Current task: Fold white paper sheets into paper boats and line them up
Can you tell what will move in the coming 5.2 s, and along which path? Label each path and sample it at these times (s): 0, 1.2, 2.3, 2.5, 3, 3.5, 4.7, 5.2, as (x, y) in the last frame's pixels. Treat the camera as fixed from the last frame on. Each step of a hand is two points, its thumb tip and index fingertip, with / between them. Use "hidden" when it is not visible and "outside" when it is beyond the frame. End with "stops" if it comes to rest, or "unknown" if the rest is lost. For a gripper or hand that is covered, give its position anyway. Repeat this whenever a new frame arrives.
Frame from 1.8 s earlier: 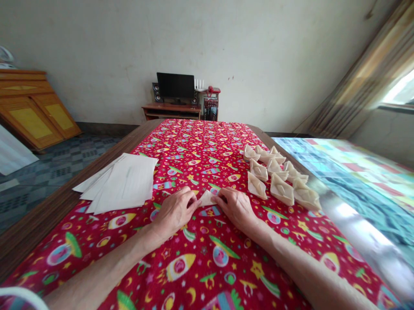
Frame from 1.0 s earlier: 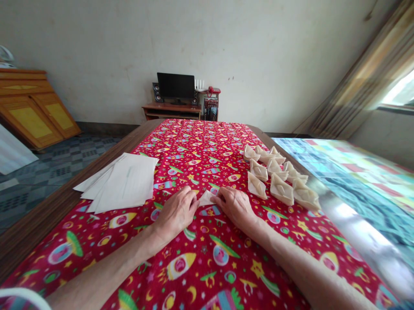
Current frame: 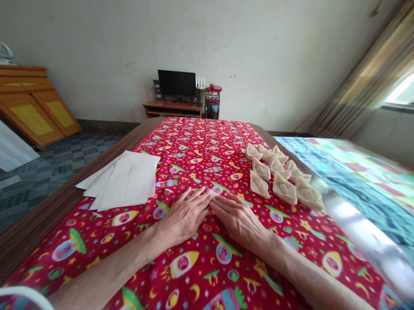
left hand: (207, 211)/(217, 197) (206, 203)/(209, 197) (202, 195)/(208, 186) (203, 197)/(207, 198) (205, 207)/(205, 209) (207, 210)/(212, 197) (205, 209)/(207, 210) (204, 204)/(203, 208)
right hand: (218, 214)/(209, 210) (215, 201)/(216, 201) (219, 198)/(216, 194) (218, 200)/(213, 198) (223, 207)/(218, 205) (220, 207)/(214, 202) (221, 209)/(216, 210) (218, 207)/(216, 208)

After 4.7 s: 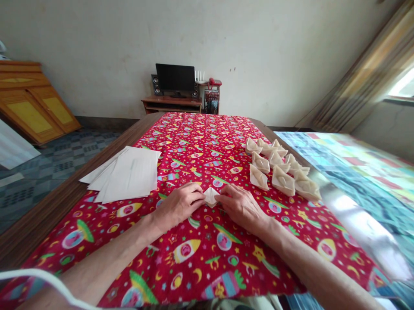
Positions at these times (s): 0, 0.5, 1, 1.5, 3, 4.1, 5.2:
left hand: (205, 201)/(207, 202) (205, 196)/(204, 200) (204, 196)/(202, 199) (202, 197)/(201, 202) (205, 194)/(200, 196) (204, 198)/(203, 202) (209, 195)/(199, 199)
right hand: (221, 200)/(217, 201) (218, 198)/(216, 200) (217, 194)/(220, 197) (216, 196)/(220, 200) (218, 195)/(220, 200) (218, 200)/(216, 205) (213, 196)/(218, 197)

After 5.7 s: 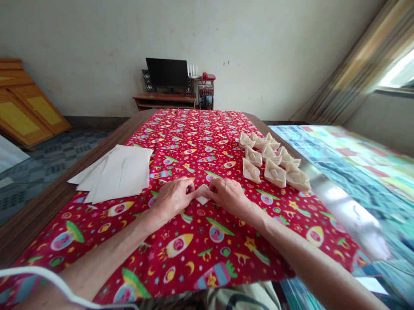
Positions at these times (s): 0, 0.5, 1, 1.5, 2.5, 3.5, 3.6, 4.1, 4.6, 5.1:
folded white paper boat: (202, 195) (203, 194) (203, 196) (204, 196) (203, 178) stops
left hand: (200, 191)/(190, 195) (195, 185)/(192, 189) (203, 187)/(200, 190) (205, 186)/(204, 189) (183, 176)/(184, 180) (198, 195)/(216, 187) (200, 197)/(215, 187) (203, 206)/(210, 191) (193, 199)/(198, 195) (190, 180)/(191, 180)
right hand: (204, 192)/(213, 192) (210, 194)/(213, 195) (207, 191)/(209, 188) (206, 188)/(208, 193) (220, 177)/(219, 180) (219, 179)/(220, 182) (219, 179)/(219, 181) (209, 194)/(203, 192) (214, 197)/(208, 194) (217, 183)/(213, 176)

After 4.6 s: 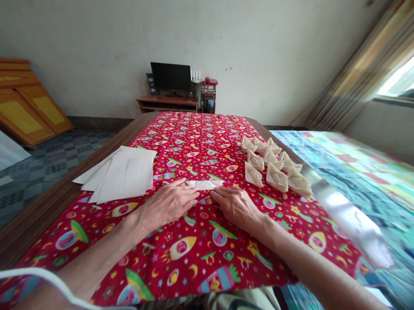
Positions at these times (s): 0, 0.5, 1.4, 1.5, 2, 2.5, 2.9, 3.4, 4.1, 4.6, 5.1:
folded white paper boat: (205, 185) (205, 184) (201, 180) (200, 184) (206, 193) (207, 196) (206, 193) (210, 192) (258, 166) (254, 172) (255, 174)
left hand: (197, 201)/(201, 198) (193, 182)/(194, 182) (201, 184)/(199, 185) (202, 187)/(199, 186) (201, 191)/(204, 180) (205, 192)/(208, 193) (207, 188)/(205, 197) (204, 181)/(203, 200) (208, 194)/(209, 198) stops
right hand: (217, 200)/(211, 197) (220, 186)/(216, 179) (215, 191)/(215, 196) (210, 196)/(211, 199) (214, 189)/(219, 199) (214, 191)/(217, 200) (208, 196)/(206, 195) (215, 192)/(213, 195) (265, 164)/(262, 167) (260, 168)/(260, 174) (258, 172)/(259, 181)

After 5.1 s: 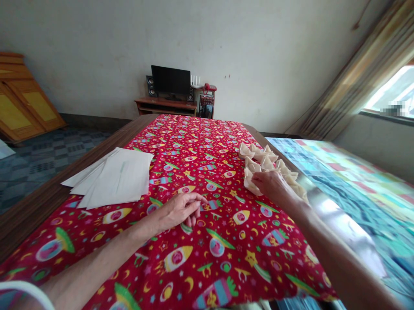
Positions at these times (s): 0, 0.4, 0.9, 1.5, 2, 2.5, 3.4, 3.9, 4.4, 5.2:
white paper sheet: (122, 177) (122, 177) (122, 177) (125, 174) (188, 188) (197, 191) (202, 191) stops
left hand: (205, 203)/(206, 206) (205, 204)/(207, 206) (158, 190)/(158, 176) (149, 181)/(147, 188) (206, 209)/(200, 214) (188, 222)/(194, 195) (184, 191)/(177, 198) (205, 206)/(212, 191) (206, 211)/(212, 195) (206, 212)/(212, 198)
right hand: (256, 179)/(257, 188) (256, 177)/(257, 184) (222, 205)/(224, 212) (218, 206)/(220, 210) (212, 210)/(206, 195) (217, 206)/(211, 206) (219, 189)/(224, 198) (218, 188)/(222, 195) (219, 187)/(223, 194) (216, 197)/(211, 183)

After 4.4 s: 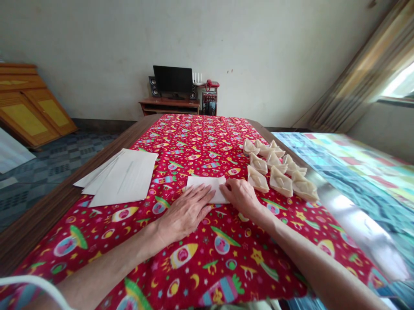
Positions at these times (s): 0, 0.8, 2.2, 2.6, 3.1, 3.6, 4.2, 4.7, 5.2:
left hand: (210, 209)/(216, 193) (211, 210)/(216, 196) (193, 204)/(196, 193) (189, 193)/(199, 187) (196, 206)/(200, 206) (197, 191)/(189, 200) (201, 194)/(209, 187) (210, 215)/(219, 197) (196, 216)/(208, 201)
right hand: (223, 184)/(227, 192) (220, 195)/(215, 181) (201, 206)/(200, 208) (215, 203)/(208, 199) (225, 207)/(222, 210) (222, 192)/(226, 200) (221, 191)/(227, 195) (221, 194)/(221, 191) (225, 218)/(218, 201)

